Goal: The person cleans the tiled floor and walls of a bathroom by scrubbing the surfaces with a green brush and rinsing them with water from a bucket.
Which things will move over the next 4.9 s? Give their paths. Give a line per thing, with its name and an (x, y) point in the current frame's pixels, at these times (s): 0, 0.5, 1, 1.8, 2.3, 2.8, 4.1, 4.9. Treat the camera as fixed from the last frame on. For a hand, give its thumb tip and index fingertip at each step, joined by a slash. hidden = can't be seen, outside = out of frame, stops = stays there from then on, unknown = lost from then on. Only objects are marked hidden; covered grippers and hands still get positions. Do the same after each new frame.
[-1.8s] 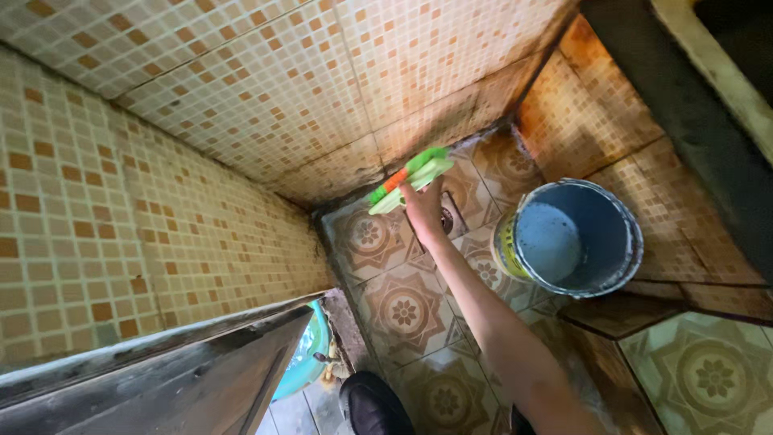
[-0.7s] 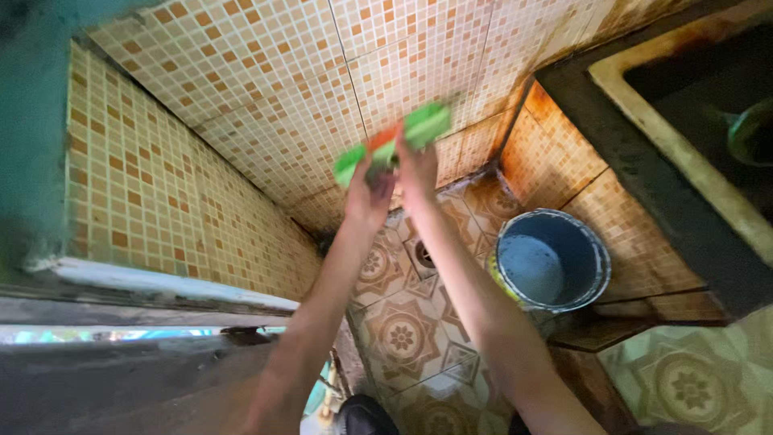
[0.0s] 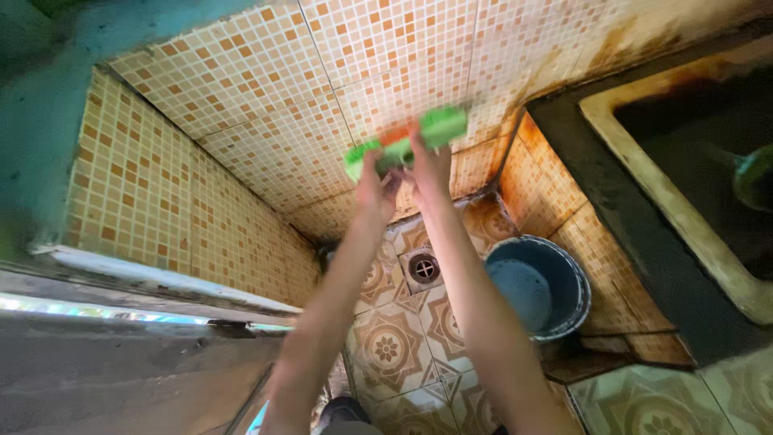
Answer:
green scrub brush with orange bristle stripe: (406, 143) (398, 138) (397, 158) (412, 197) (508, 208) (510, 279) (457, 201) (440, 191)
left hand: (377, 157)/(385, 160) (373, 153)/(373, 149) (374, 175)/(366, 180) (388, 197)/(393, 198) (450, 264)/(448, 252) (478, 267)/(485, 247) (378, 176)/(377, 172) (355, 200)/(350, 195)
right hand: (416, 138)/(426, 135) (410, 131)/(422, 123) (409, 156)/(418, 151) (419, 179)/(429, 177) (505, 201)/(554, 188) (502, 288)/(515, 277) (452, 196)/(491, 177) (449, 183)/(477, 191)

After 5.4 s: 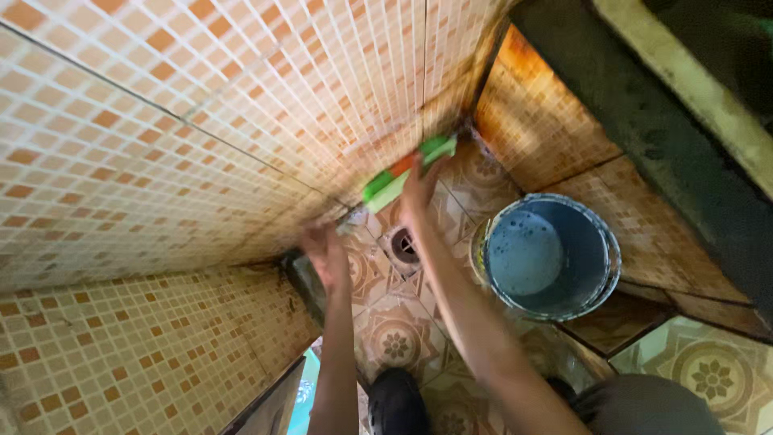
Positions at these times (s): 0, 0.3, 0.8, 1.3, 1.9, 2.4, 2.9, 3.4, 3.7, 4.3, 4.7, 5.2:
green scrub brush with orange bristle stripe: (409, 173) (375, 189) (393, 193) (397, 192) (413, 168) (382, 215) (397, 261) (441, 226) (435, 196) (466, 168) (463, 161) (445, 194)
blue-grey bucket with yellow label: (548, 256) (548, 256) (548, 256) (548, 256) (548, 256) (548, 256) (536, 247) (363, 248) (339, 261) (333, 270) stops
left hand: (328, 217)/(329, 221) (345, 206)/(370, 206) (372, 201)/(387, 203) (346, 234)/(345, 233) (342, 238)/(341, 236) (413, 214)/(403, 200) (477, 233)/(473, 205) (318, 274)/(314, 249) (301, 284)/(296, 269) (342, 257)/(305, 230) (411, 266)/(374, 235) (457, 264)/(448, 233)
right hand: (413, 155)/(436, 152) (387, 176)/(419, 171) (397, 185)/(431, 178) (403, 178)/(434, 168) (412, 156)/(440, 144) (402, 178)/(426, 162) (397, 245)/(405, 230) (426, 221)/(442, 194) (425, 204)/(440, 179) (446, 180)/(461, 154) (447, 184)/(450, 162) (445, 191)/(446, 164)

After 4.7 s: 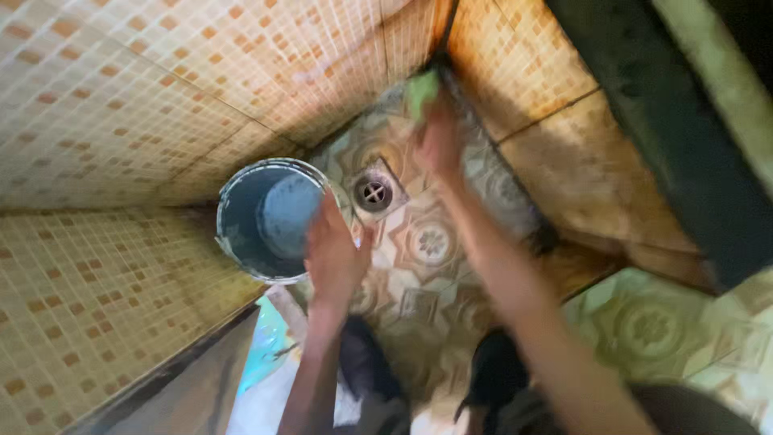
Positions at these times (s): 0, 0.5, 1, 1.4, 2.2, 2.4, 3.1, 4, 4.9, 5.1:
green scrub brush with orange bristle stripe: (429, 117) (409, 154) (416, 145) (402, 118) (393, 125) (381, 146) (375, 152) (412, 186) (322, 237) (305, 233)
blue-grey bucket with yellow label: (277, 221) (277, 221) (277, 221) (277, 221) (277, 221) (277, 221) (277, 221) (277, 221) (284, 235) (287, 237)
left hand: (368, 229)/(326, 196) (418, 228)/(409, 194) (402, 230)/(384, 205) (390, 246)/(386, 226) (385, 238)/(383, 220) (384, 237)/(381, 222) (379, 235)/(376, 222) (356, 273)/(358, 261) (289, 280)/(241, 266) (286, 281)/(229, 268)
right hand: (412, 143)/(415, 118) (410, 151)/(411, 120) (401, 144)/(423, 117) (388, 117)/(418, 100) (379, 122)/(406, 109) (376, 127)/(405, 110) (370, 134)/(400, 115) (395, 176)/(399, 169) (297, 248)/(295, 237) (289, 248)/(288, 234)

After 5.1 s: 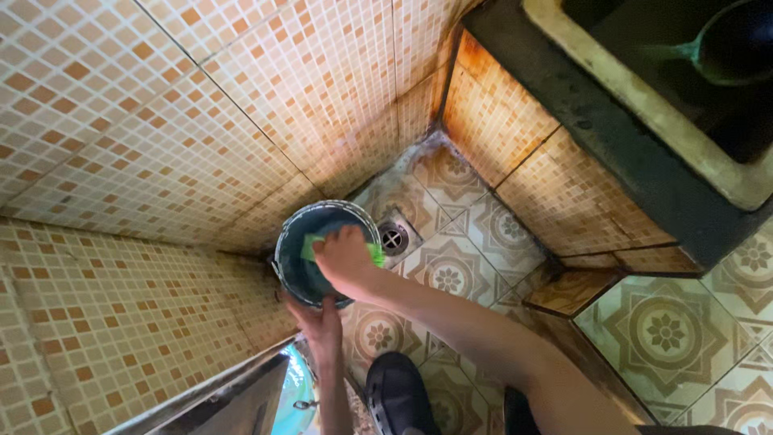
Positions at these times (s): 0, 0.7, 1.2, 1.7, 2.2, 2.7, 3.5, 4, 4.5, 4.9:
green scrub brush with orange bristle stripe: (343, 250) (437, 113) (445, 90) (444, 77) (445, 84) (442, 104) (445, 112) (439, 113) (442, 107) (436, 147)
left hand: (326, 295)/(279, 285) (449, 108)/(424, 77) (469, 105)/(442, 68) (464, 97)/(438, 62) (462, 102)/(440, 65) (459, 119)/(436, 81) (458, 127)/(438, 90) (455, 128)/(430, 96) (459, 122)/(435, 86) (448, 156)/(430, 122)
right hand: (330, 263)/(328, 253) (441, 150)/(446, 121) (448, 132)/(451, 104) (434, 133)/(438, 114) (431, 146)/(441, 128) (433, 151)/(445, 133) (428, 160)/(443, 145) (429, 163)/(443, 150) (432, 159)/(439, 156) (426, 187)/(433, 191)

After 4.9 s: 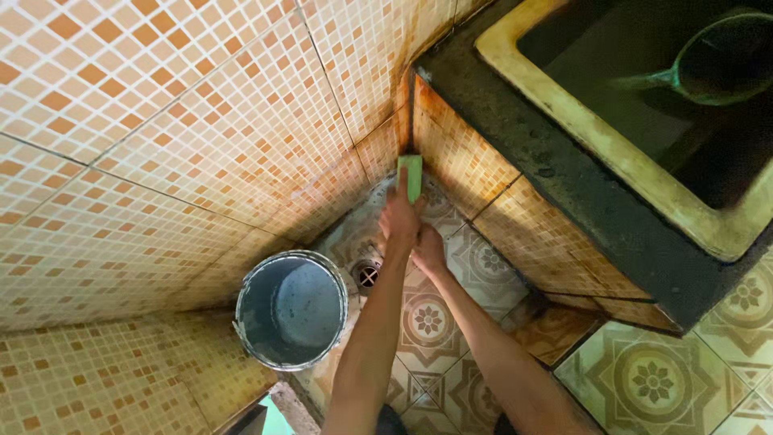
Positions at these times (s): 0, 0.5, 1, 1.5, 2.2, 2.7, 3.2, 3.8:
green scrub brush with orange bristle stripe: (409, 188) (407, 161) (407, 152) (410, 160) (411, 132) (410, 144) (413, 138) (404, 122)
left hand: (422, 197)/(401, 164) (425, 165)/(378, 153) (425, 161)/(389, 158) (412, 156)/(386, 145) (409, 137)/(392, 136) (404, 142)/(392, 135) (409, 144)/(394, 142) (399, 142)/(387, 142)
right hand: (402, 230)/(409, 232) (432, 197)/(425, 187) (424, 162)/(398, 159) (418, 158)/(401, 154) (422, 149)/(407, 142) (420, 153)/(403, 147) stops

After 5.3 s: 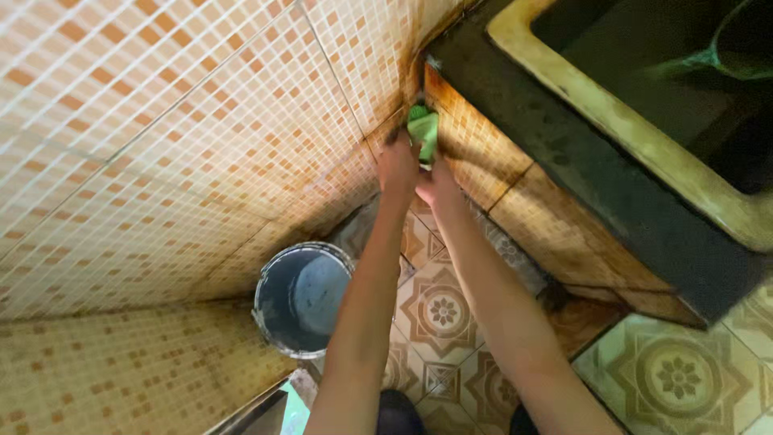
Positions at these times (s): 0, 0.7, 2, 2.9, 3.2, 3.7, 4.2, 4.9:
green scrub brush with orange bristle stripe: (423, 135) (405, 246) (342, 282) (652, 401) outside hidden hidden hidden
blue-grey bucket with yellow label: (307, 300) (307, 300) (323, 296) outside outside hidden hidden hidden
left hand: (420, 148)/(406, 139) (356, 286)/(352, 276) (281, 308)/(275, 297) (532, 430)/(488, 370) outside/(624, 417) outside unknown
right hand: (434, 143)/(419, 141) (403, 250)/(404, 222) (324, 293)/(326, 289) outside/(635, 368) outside unknown

